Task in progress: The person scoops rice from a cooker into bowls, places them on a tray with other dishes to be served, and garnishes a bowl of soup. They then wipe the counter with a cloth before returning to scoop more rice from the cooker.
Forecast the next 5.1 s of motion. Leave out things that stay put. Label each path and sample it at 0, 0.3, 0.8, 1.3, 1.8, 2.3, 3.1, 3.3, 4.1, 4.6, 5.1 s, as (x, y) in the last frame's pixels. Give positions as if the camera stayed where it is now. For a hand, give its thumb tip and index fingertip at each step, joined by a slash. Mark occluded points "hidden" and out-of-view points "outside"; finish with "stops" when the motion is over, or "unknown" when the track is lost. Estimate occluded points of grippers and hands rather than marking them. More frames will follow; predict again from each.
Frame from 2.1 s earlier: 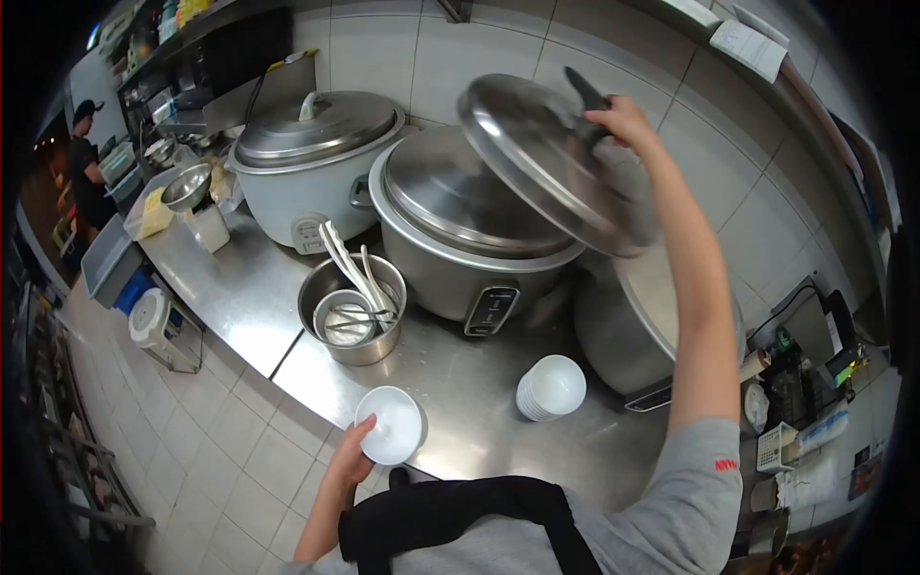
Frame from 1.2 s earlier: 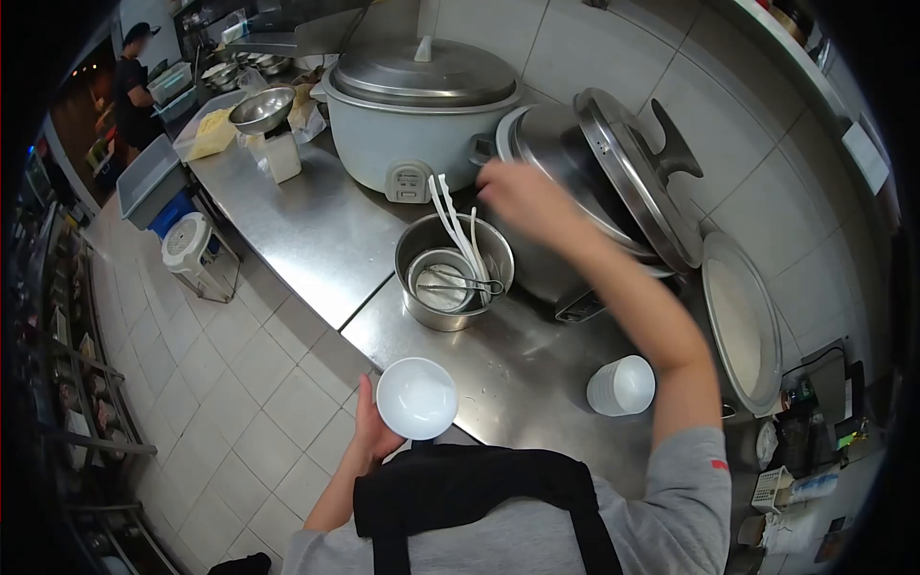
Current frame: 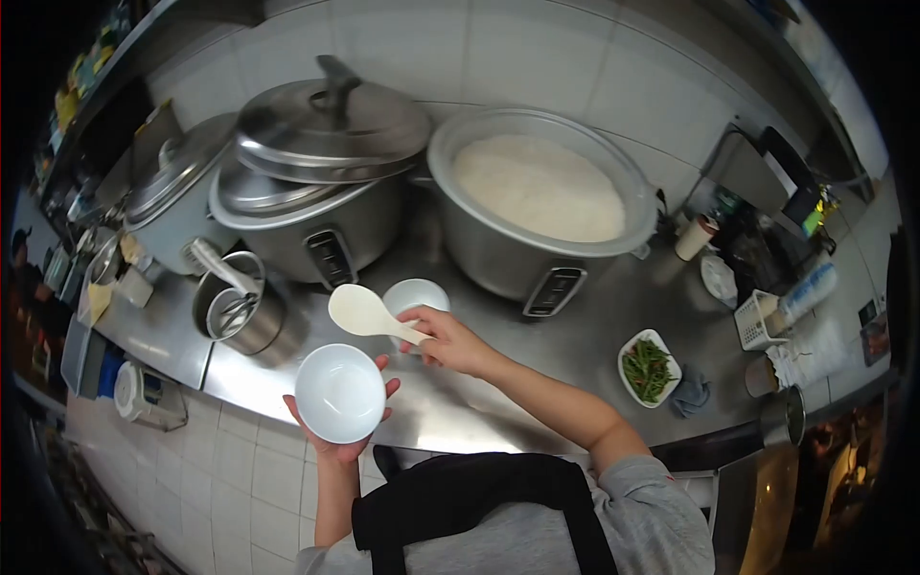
white plastic rice paddle: (374, 316) (570, 168) (510, 129) (512, 196) (499, 144) (590, 150) (556, 176) (563, 207) (581, 226) (543, 111) (549, 225)
small white bowl: (339, 392) (426, 348) (428, 338) (423, 334) (418, 333) (434, 329) (445, 324) (429, 311) (490, 140) (522, 142) (481, 138)
left hand: (281, 387)/(346, 345) (354, 340)/(421, 299) (363, 328)/(417, 306) (358, 321)/(412, 304) (358, 323)/(415, 303) (376, 314)/(434, 299) (384, 306)/(442, 289) (362, 294)/(423, 277) (464, 105)/(480, 119) (496, 106)/(511, 128) (452, 103)/(471, 123)
right hand: (420, 340)/(399, 318) (597, 210)/(593, 191) (521, 125)/(513, 117) (527, 180)/(518, 179) (513, 134)/(503, 134) (605, 147)/(600, 145) (583, 164)/(580, 162) (582, 204)/(576, 196) (593, 219)/(578, 219) (576, 129)/(565, 114) (573, 219)/(552, 211)

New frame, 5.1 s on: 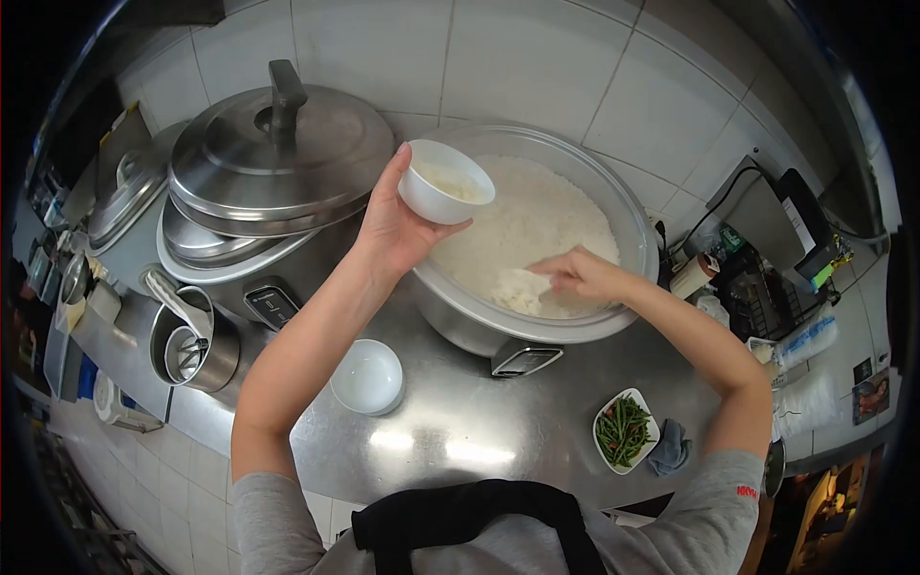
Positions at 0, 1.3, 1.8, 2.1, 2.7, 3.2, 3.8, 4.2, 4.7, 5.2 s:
white plastic rice paddle: (529, 283) (518, 198) (546, 214) (531, 272) (563, 175) (540, 155) (533, 174) (552, 203) (552, 212) (546, 296)
small white bowl: (446, 183) hidden (443, 175) (455, 182) (474, 193) (499, 184) (502, 190) (490, 172) (453, 170) (447, 176)
right hand: (558, 278)/(534, 266) (538, 204)/(511, 184) (573, 219)/(548, 200) (552, 271)/(529, 255) (600, 186)/(584, 165) (578, 205)/(552, 157) (591, 219)/(570, 178) (558, 220)/(550, 196) (584, 215)/(566, 198) (577, 294)/(557, 286)

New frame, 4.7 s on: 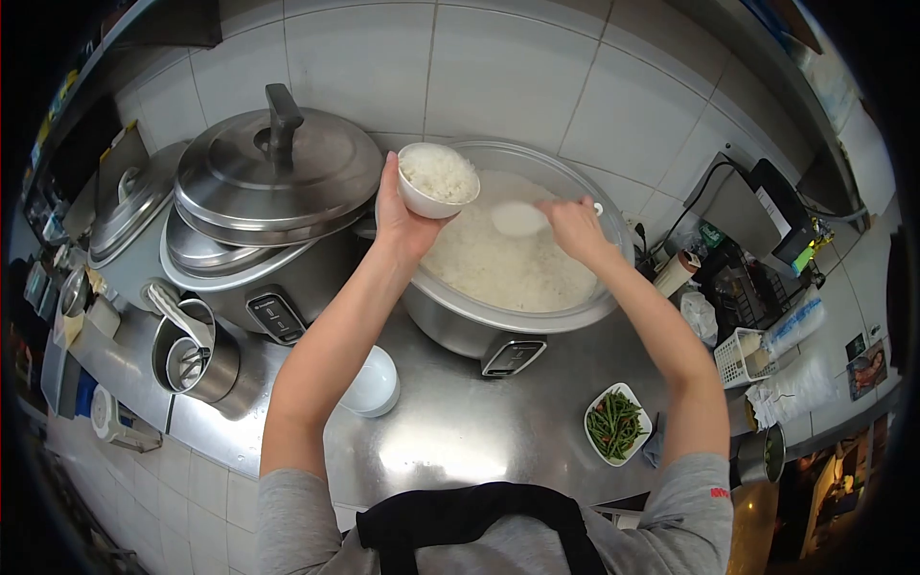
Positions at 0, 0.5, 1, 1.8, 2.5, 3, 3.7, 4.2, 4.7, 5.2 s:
white plastic rice paddle: (529, 217) (527, 294) (495, 171) (502, 189) (545, 199) (543, 246) (527, 313) (510, 411) (624, 420) (620, 470)
small white bowl: (436, 181) (430, 186) (461, 195) (481, 205) (490, 209) (489, 214) (491, 320) (489, 392) (502, 430) (558, 460)
left hand: (390, 148)/(427, 152) (383, 151)/(423, 158) (422, 158)/(454, 163) (428, 167)/(476, 172) (431, 168)/(481, 166) (428, 191)/(471, 176) (425, 284)/(485, 272) (438, 353)/(496, 354) (474, 399)/(511, 401) (549, 431)/(541, 432)
right hand: (559, 217)/(541, 203) (556, 290)/(537, 284) (548, 204)/(528, 175) (553, 232)/(526, 193) (557, 246)/(563, 202) (512, 303)/(543, 248) (579, 377)/(568, 337) (566, 453)/(549, 422) (569, 458)/(562, 436) (590, 477)/(585, 463)

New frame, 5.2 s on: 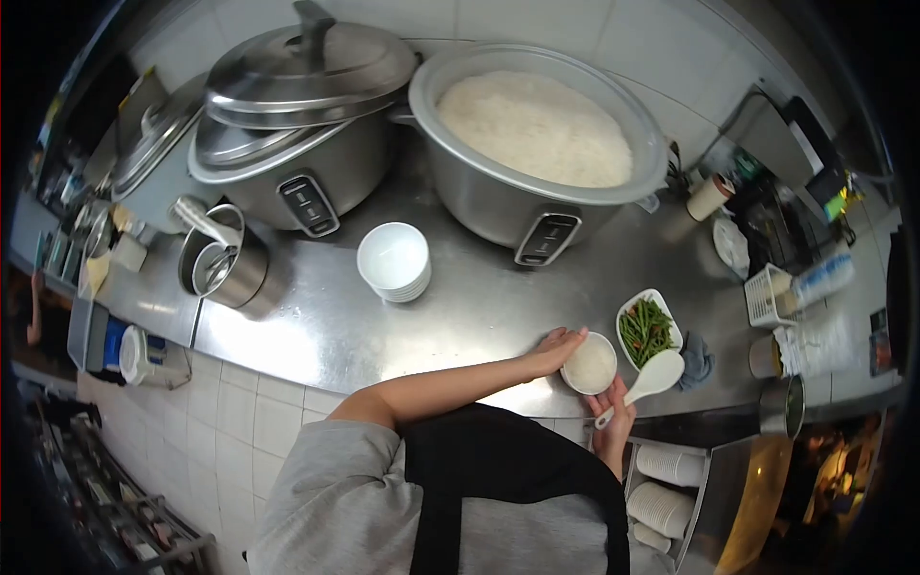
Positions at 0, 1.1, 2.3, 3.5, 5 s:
white plastic rice paddle: (650, 379) (627, 128) (549, 126) (582, 80) (572, 175)
small white bowl: (392, 256) (344, 182) (409, 56) (514, 43) (477, 29)
left hand: (581, 324)/(572, 331) (319, 208)/(343, 204) (328, 108)/(385, 87) (504, 49)/(513, 70) (451, 38)/(481, 58)
right hand: (620, 382)/(615, 369) (643, 119)/(645, 122) (578, 115)/(581, 117) (609, 78)/(606, 81) (600, 166)/(583, 159)

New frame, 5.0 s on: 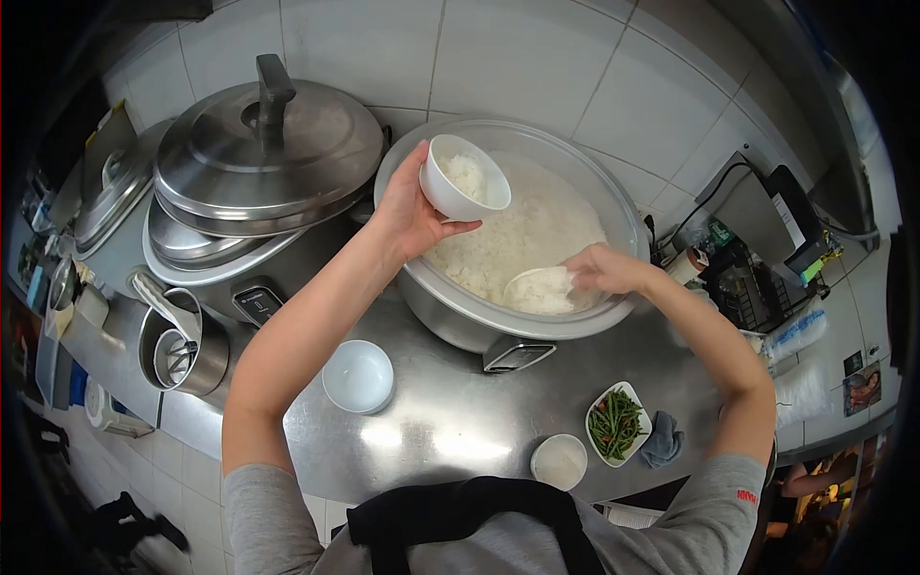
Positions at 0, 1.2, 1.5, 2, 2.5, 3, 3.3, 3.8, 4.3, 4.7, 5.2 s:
white plastic rice paddle: (548, 286) (533, 197) (525, 253) (527, 270) (514, 159) (524, 170) (530, 165) (527, 174) (536, 146) (533, 212) (542, 173)
small white bowl: (464, 178) (459, 169) (464, 172) (454, 170) (493, 177) (491, 186) (492, 175) (483, 163) (477, 176) (471, 166) (451, 188)
left hand: (426, 136)/(458, 156) (418, 135)/(448, 146) (425, 139)/(458, 148) (416, 133)/(447, 149) (460, 147)/(491, 155) (464, 146)/(495, 157) (455, 139)/(493, 151) (449, 130)/(482, 129) (430, 139)/(476, 141) (435, 146)/(472, 140) (397, 172)/(448, 151)
right hand: (578, 278)/(561, 267) (569, 200)/(551, 182) (558, 255)/(536, 241) (557, 269)/(540, 258) (563, 220)/(537, 179) (577, 211)/(553, 171) (572, 224)/(554, 184) (538, 229)/(541, 189) (578, 210)/(570, 155) (536, 244)/(530, 208) (555, 232)/(543, 192)

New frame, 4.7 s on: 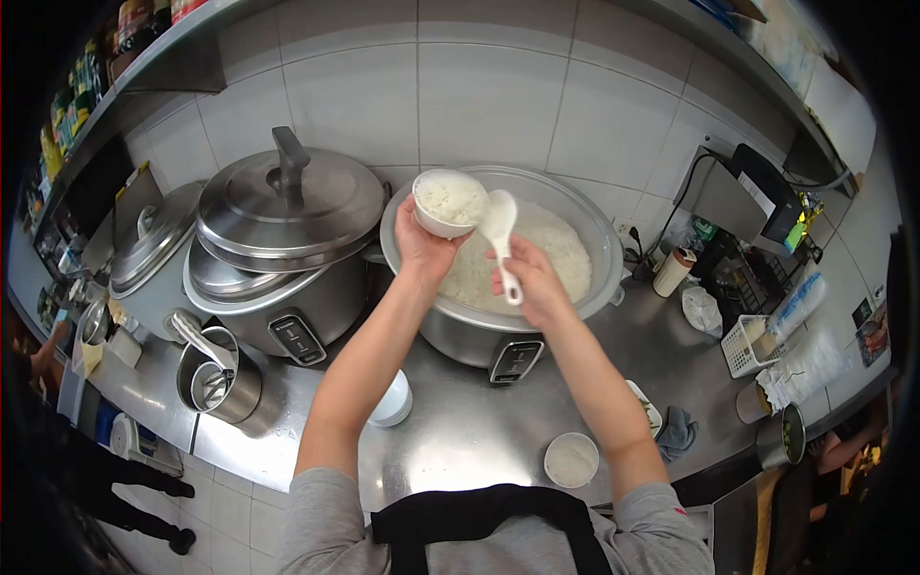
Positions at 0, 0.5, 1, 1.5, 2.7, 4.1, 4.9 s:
steel rice cooker lid with black handle: (290, 207) (290, 207) (290, 207) (290, 207) (294, 165) (486, 220) (486, 220)
white plastic rice paddle: (500, 230) (498, 198) (441, 220) (281, 358) hidden hidden hidden
small white bowl: (571, 460) (571, 460) (571, 460) (571, 460) (571, 460) (571, 460) (659, 537)
small white bowl: (448, 203) (433, 220) (398, 259) (284, 358) (245, 448) (523, 420) (645, 502)
left hand: (418, 191)/(448, 183) (391, 212)/(428, 193) (349, 251)/(390, 229) (240, 358)/(272, 331) (213, 444)/(236, 429) (513, 387)/(546, 408) (649, 470)/(663, 491)
right hand: (505, 254)/(499, 228) (516, 240)/(503, 212) (480, 264)/(468, 231) (341, 375)/(309, 360) (264, 116)/(305, 91) (561, 496)/(622, 473) (649, 558)/(708, 535)

